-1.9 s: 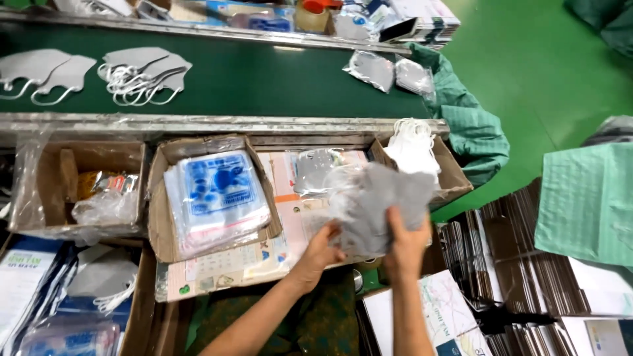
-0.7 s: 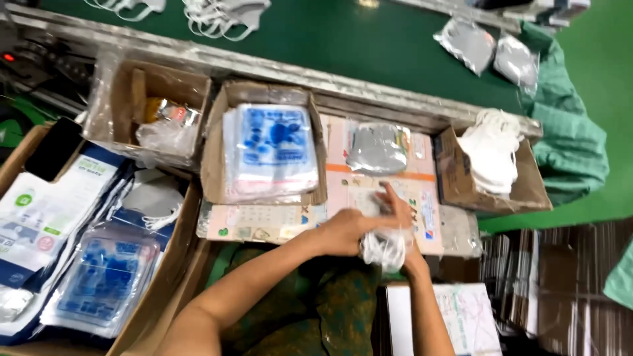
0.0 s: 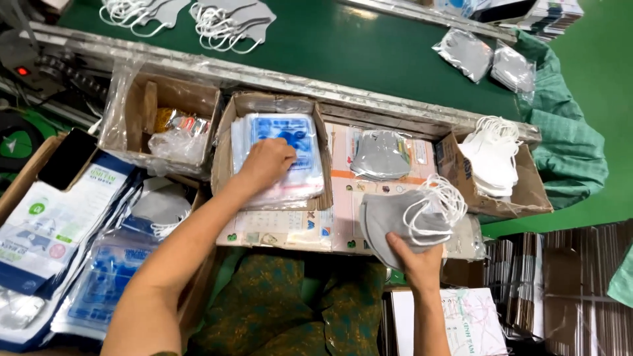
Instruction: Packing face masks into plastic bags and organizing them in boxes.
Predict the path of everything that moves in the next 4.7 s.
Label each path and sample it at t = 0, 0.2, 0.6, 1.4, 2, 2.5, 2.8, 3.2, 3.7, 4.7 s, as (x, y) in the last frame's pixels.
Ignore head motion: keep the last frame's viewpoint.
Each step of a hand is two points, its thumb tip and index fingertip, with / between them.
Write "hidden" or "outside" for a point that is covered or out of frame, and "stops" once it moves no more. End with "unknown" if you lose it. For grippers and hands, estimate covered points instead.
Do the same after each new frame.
stack of gray masks: (405, 220) (384, 226) (409, 203) (426, 231) (418, 232) (405, 261) (404, 263) (407, 273) (394, 253) (400, 246)
clear plastic bag: (282, 153) (287, 153) (354, 154) (424, 226) (416, 238) (405, 261) (405, 258) (410, 267) (395, 249) (398, 242)
left hand: (294, 158)/(291, 159) (301, 147)/(300, 146) (352, 181)/(354, 172) (403, 226)/(417, 180) (409, 251)/(415, 230) (407, 259)/(423, 237) (407, 247)/(421, 221) (415, 256)/(433, 219) (396, 239)/(397, 195) (379, 192)/(367, 201)
right hand: (392, 237)/(413, 217) (371, 249)/(384, 226) (385, 215)/(399, 198) (422, 237)/(437, 225) (426, 254)/(432, 236) (428, 260)/(433, 248) (424, 258)/(429, 243) (444, 227)/(448, 214) (560, 261)/(565, 267) (473, 231)/(464, 244)

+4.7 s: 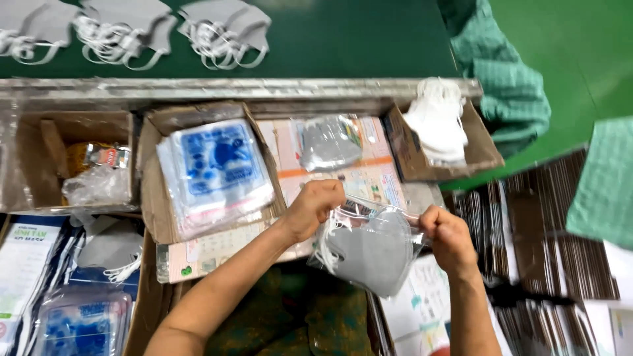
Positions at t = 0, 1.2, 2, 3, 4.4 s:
stack of gray masks: (368, 249) (414, 49) (414, 49) hidden hidden
clear plastic bag: (366, 245) (414, 49) (414, 49) hidden hidden
stack of gray masks: (226, 30) (302, 49) (418, 222) (356, 243) (363, 210)
left hand: (337, 198)/(326, 210) (295, 61)/(293, 49) (353, 255)/(343, 210) (350, 252)/(343, 194) (299, 198)/(300, 191)
right hand: (435, 222)/(428, 237) (414, 195)/(417, 184) (413, 222)/(434, 202) (346, 247)/(359, 210) (344, 220)/(353, 208)

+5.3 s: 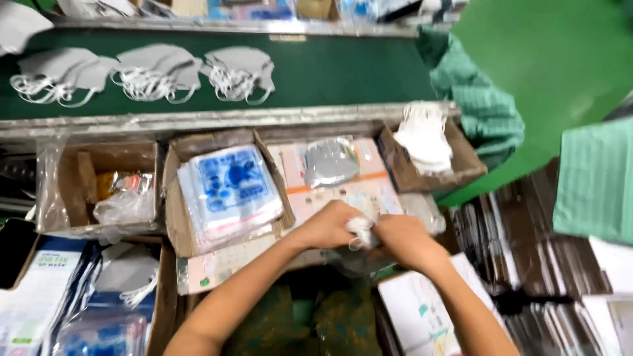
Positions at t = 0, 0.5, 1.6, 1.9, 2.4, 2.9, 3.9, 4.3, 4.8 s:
stack of gray masks: (361, 242) (367, 252) (362, 244) (374, 237) (373, 247) (377, 134) (384, 72) stops
clear plastic bag: (361, 247) (367, 250) (363, 241) (374, 233) (370, 245) (377, 131) (384, 72) stops
stack of gray masks: (158, 71) (158, 71) (158, 71) (158, 71) (158, 71) (158, 71) (378, 154) (420, 196) (351, 200)
left hand: (363, 246)/(369, 228) (364, 256)/(377, 227) (358, 235)/(350, 194) (366, 233)/(364, 196) (336, 216)/(347, 213) (302, 107)/(289, 86) (342, 178)/(350, 172) (339, 234)/(329, 207) (337, 228)/(328, 189)
right hand: (372, 244)/(379, 230) (379, 250)/(382, 239) (495, 213)/(501, 195) (430, 236)/(431, 204) (415, 239)/(405, 230) (405, 148)/(418, 154) (378, 186)/(398, 141) (415, 219)/(421, 198) (373, 223)/(425, 183)

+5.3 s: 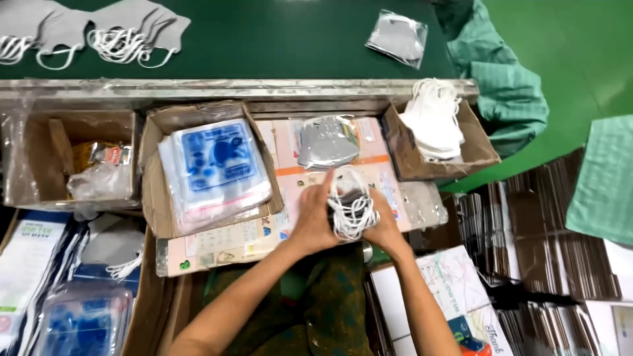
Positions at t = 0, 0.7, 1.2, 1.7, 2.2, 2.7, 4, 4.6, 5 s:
stack of gray masks: (350, 208) (339, 235) (357, 206) (337, 197) (345, 198) (378, 225) (389, 253) (372, 254) (362, 228)
clear plastic bag: hidden hidden (220, 153) (282, 154) (347, 183) (375, 207) (381, 240) (368, 246) (358, 222)
left hand: (356, 237)/(329, 170) (348, 250)/(367, 196) (239, 169)/(238, 169) (292, 170)/(296, 166) (329, 189)/(326, 152) (357, 226)/(350, 143) (370, 237)/(382, 183) (358, 244)/(367, 186) (347, 225)/(340, 170)
right hand: (349, 218)/(362, 186) (338, 225)/(351, 179) (361, 215)/(376, 193) (332, 206)/(352, 178) (356, 199)/(368, 186) (390, 230)/(403, 213) (396, 206)/(400, 193) (447, 198)/(456, 196) (480, 228)/(489, 207)

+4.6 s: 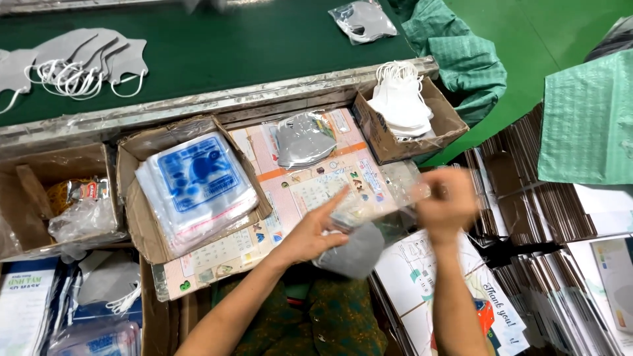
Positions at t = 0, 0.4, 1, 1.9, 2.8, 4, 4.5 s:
stack of gray masks: (350, 247) (337, 225) (347, 240) (336, 11) (336, 11) hidden hidden
clear plastic bag: (350, 241) (336, 220) (346, 239) (338, 8) (338, 8) hidden hidden
clear bag of gray masks: (306, 139) (306, 139) (306, 139) (304, 144) (321, 160) (318, 256) (287, 241)
left hand: (347, 242)/(346, 185) (333, 226)/(317, 174) (316, 207)/(332, 204) (300, 148)/(264, 121) (320, 184)/(307, 158) (340, 229)/(336, 186) (304, 228)/(292, 184)
right hand: (420, 182)/(428, 179) (459, 205)/(463, 184) (403, 222)/(390, 206) (349, 117)/(368, 92) (334, 158)/(335, 150) (345, 189)/(345, 186) (455, 183)/(461, 161)

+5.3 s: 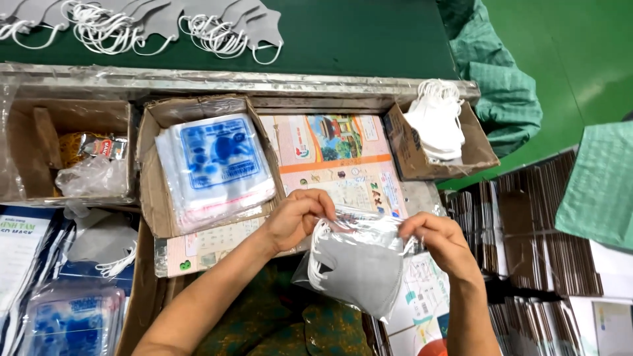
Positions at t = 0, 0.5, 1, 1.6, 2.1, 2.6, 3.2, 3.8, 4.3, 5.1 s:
clear bag of gray masks: (358, 263) (396, 47) (400, 17) (400, 17) (400, 17) (400, 17) hidden hidden hidden hidden
stack of gray masks: (232, 27) (232, 27) (265, 23) (458, 243) (347, 165) (348, 204) (343, 220) (355, 194) (335, 208) (352, 217)
clear plastic bag: hidden hidden hidden hidden hidden hidden hidden (219, 156) (219, 153) (352, 216)
left hand: (320, 210)/(329, 214) (295, 35)/outside (271, 33)/(265, 16) (297, 165)/(304, 151) (336, 196)/(333, 179) (337, 222)/(323, 167) (338, 233)/(353, 215) (233, 171)/(230, 172) (242, 152)/(244, 151) (343, 219)/(354, 194)
right hand: (420, 232)/(406, 234) (430, 82)/(439, 76) (392, 128)/(397, 113) (440, 223)/(436, 179) (374, 198)/(423, 167) (356, 203)/(354, 186) (335, 212)/(338, 172) (341, 215)/(353, 191) (323, 232)/(336, 204) (369, 218)/(369, 197)

